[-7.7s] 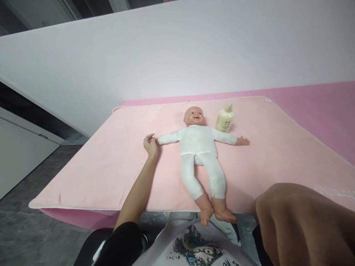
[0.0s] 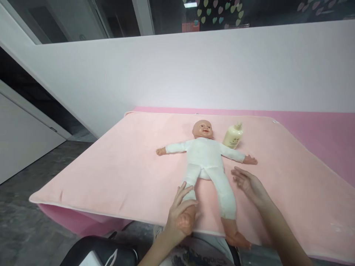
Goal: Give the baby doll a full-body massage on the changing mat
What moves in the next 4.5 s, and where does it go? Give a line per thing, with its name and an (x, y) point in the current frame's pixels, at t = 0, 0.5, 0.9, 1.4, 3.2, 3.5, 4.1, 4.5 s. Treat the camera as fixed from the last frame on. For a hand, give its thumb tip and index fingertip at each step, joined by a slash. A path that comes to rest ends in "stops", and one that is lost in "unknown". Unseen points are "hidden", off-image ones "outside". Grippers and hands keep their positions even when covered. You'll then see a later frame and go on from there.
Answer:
left hand: (198, 212)/(196, 206) (197, 220)/(203, 217) (200, 175)/(195, 166) (199, 163)/(197, 159) (198, 188)/(193, 181) (199, 178)/(197, 163) (204, 202)/(205, 203) (199, 189)/(198, 183)
right hand: (238, 171)/(236, 168) (239, 147)/(240, 148) (223, 150)/(226, 142) (222, 155)/(217, 144) (229, 147)/(241, 143) (219, 155)/(215, 144) (238, 147)/(239, 148) (224, 150)/(227, 145)

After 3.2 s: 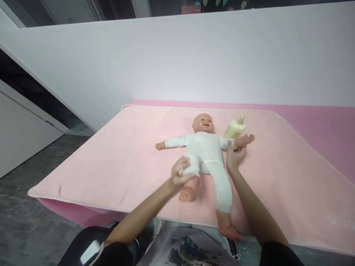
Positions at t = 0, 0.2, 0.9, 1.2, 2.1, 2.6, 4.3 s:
left hand: (198, 182)/(193, 176) (200, 173)/(197, 157) (204, 196)/(205, 197) (199, 183)/(198, 177) unknown
right hand: (230, 142)/(242, 138) (219, 149)/(216, 138) (239, 142)/(240, 143) (225, 144)/(228, 139) unknown

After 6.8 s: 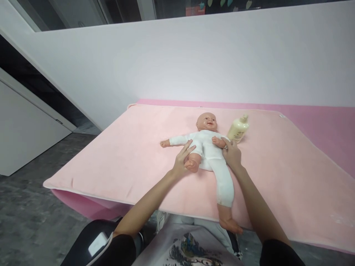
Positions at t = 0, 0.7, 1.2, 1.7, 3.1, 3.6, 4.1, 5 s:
left hand: (197, 163)/(195, 147) (201, 199)/(204, 185) (201, 187)/(204, 182) (194, 157)/(197, 145) (193, 160)/(195, 149) unknown
right hand: (226, 149)/(222, 139) (241, 140)/(242, 142) (246, 141)/(246, 141) (224, 149)/(220, 138) (226, 144)/(229, 137) (224, 149)/(219, 139) (240, 141)/(242, 144) (223, 150)/(219, 139)

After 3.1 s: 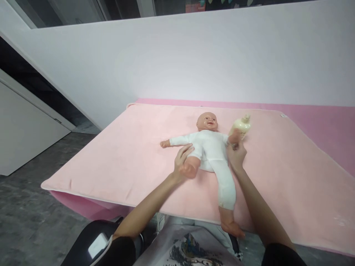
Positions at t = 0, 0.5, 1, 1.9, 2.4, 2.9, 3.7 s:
right hand: (228, 145)/(230, 138) (225, 150)/(220, 139) (241, 141)/(243, 144) (224, 150)/(220, 139) (225, 145)/(227, 139) (245, 142)/(246, 141) (228, 145)/(230, 139)

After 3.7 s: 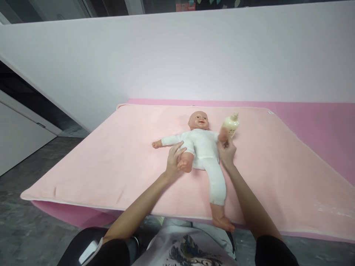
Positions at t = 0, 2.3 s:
left hand: (186, 162)/(186, 149) (189, 169)/(184, 153)

